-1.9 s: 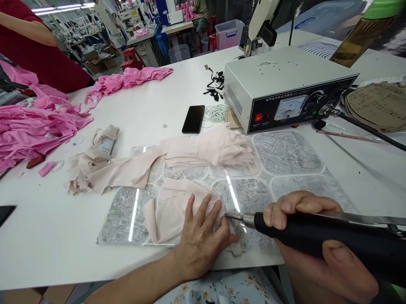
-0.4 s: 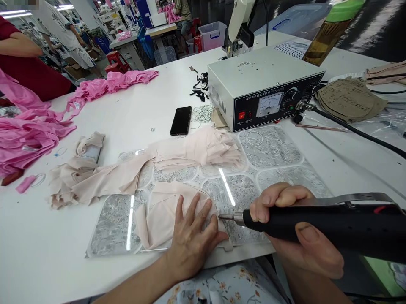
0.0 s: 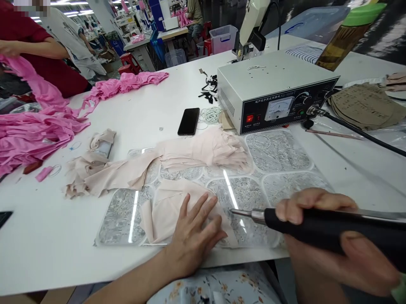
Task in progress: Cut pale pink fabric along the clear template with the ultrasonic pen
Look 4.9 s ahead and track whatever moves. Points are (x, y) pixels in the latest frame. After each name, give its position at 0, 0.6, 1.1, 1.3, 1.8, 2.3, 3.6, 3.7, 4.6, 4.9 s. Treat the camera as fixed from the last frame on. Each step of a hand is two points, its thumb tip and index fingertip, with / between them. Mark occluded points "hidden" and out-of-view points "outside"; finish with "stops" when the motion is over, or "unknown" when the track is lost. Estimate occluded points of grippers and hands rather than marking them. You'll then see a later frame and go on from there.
black ultrasonic pen: (330, 231) (346, 243) (333, 247) (324, 239) (310, 259) stops
pale pink fabric piece: (179, 211) (188, 210) (192, 211) (191, 209) (184, 211) (177, 213) (178, 214) (178, 212) (183, 222) (153, 205)
left hand: (223, 230)/(219, 221) (202, 195)/(208, 195) (204, 200)/(213, 198) (206, 192)/(208, 197) (191, 191)/(196, 194) (175, 200)/(181, 196) (152, 235)/(154, 243) (156, 232)/(155, 236) (159, 217)/(160, 207) (111, 200)/(123, 202)
right hand: (333, 225)/(313, 209) (372, 234)/(357, 220) (360, 240)/(340, 218) (360, 236)/(337, 209) (255, 268)/(247, 254) (207, 206)/(211, 208) (190, 235)/(179, 217) (185, 229)/(176, 220) (196, 222)/(201, 231) (164, 203)/(171, 203)

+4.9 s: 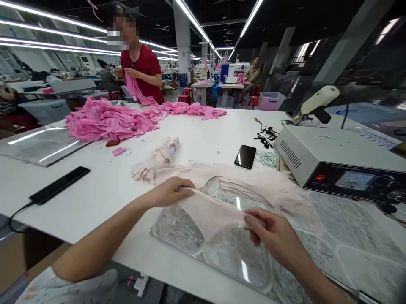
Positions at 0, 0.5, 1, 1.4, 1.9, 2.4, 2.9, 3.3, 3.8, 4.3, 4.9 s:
pale pink fabric piece: (213, 215) (196, 177) (190, 174) stops
sheer pale pink fabric piece: hidden hidden (268, 187) (269, 188) (261, 189) (238, 244) (236, 240) (243, 248) (248, 251) (246, 252) (245, 252)
left hand: (196, 192)/(194, 199) (185, 167)/(185, 167) (250, 184)/(250, 178) unknown
right hand: (245, 218)/(240, 222) (226, 176)/(228, 172) (282, 213)/(276, 207) (274, 211)/(268, 209) (262, 199)/(263, 180) (278, 247)/(264, 232) (290, 252)/(286, 258) (305, 252)/(291, 245) (342, 297)/(333, 284) (294, 251)/(288, 254) (304, 252)/(295, 249)

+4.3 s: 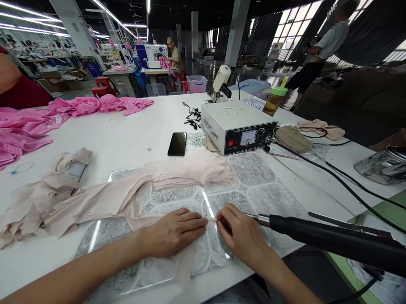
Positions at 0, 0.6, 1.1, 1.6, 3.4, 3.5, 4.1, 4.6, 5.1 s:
black ultrasonic pen: (330, 237) (330, 237) (330, 237) (330, 237) (330, 237) (324, 236) (291, 222) (284, 217) (286, 214)
right hand: (222, 219)/(219, 224) (228, 216)/(222, 217) (242, 231)/(237, 230) (243, 232)/(236, 229) unknown

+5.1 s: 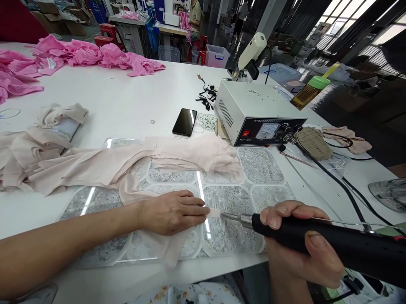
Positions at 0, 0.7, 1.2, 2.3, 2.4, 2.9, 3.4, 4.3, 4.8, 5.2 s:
black ultrasonic pen: (320, 238) (315, 232) (319, 236) (311, 235) (308, 234) (297, 229) (297, 229) (297, 236) (309, 245) (302, 241)
right hand: (312, 235)/(299, 218) (300, 227)/(289, 211) (306, 230)/(295, 213) (300, 228)/(290, 211) (294, 227)/(284, 210) (273, 216)/(268, 203) (274, 218)/(270, 208) (279, 229)/(272, 216) (280, 231)/(274, 218) (275, 228)/(270, 219)

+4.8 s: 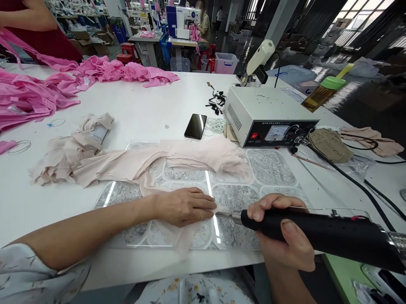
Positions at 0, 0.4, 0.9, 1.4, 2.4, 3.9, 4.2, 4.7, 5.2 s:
black ultrasonic pen: (310, 231) (303, 227) (316, 235) (308, 233) (331, 251) hidden (319, 230) (314, 231) (307, 233)
sheer pale pink fabric piece: (184, 229) (183, 229) (185, 228) (190, 224) (194, 198) (191, 195) stops
left hand: (204, 218)/(213, 218) (205, 218)/(214, 220) (201, 213)/(217, 212) (187, 218)/(190, 208) (216, 234)/(212, 218) (216, 230)/(212, 214) (215, 231)/(209, 223) (216, 235)/(208, 224) (216, 237)/(209, 224)
right hand: (284, 219)/(278, 208) (279, 217)/(275, 209) (296, 221)/(293, 212) (298, 224)/(294, 214) (327, 248)/(313, 230) unknown

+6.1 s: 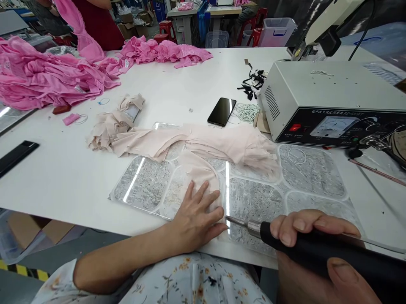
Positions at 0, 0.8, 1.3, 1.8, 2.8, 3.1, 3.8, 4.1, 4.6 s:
black ultrasonic pen: (330, 252) (328, 250) (326, 250) (326, 250) (340, 248) (337, 246) (327, 260) (328, 261) (340, 247)
right hand: (333, 252)/(325, 232) (328, 251)/(317, 227) (324, 251)/(315, 229) (315, 245)/(309, 233) (302, 231)/(300, 220) (300, 230)/(298, 220) (323, 260)/(310, 242) (317, 256)/(307, 239) (312, 234)/(307, 220)

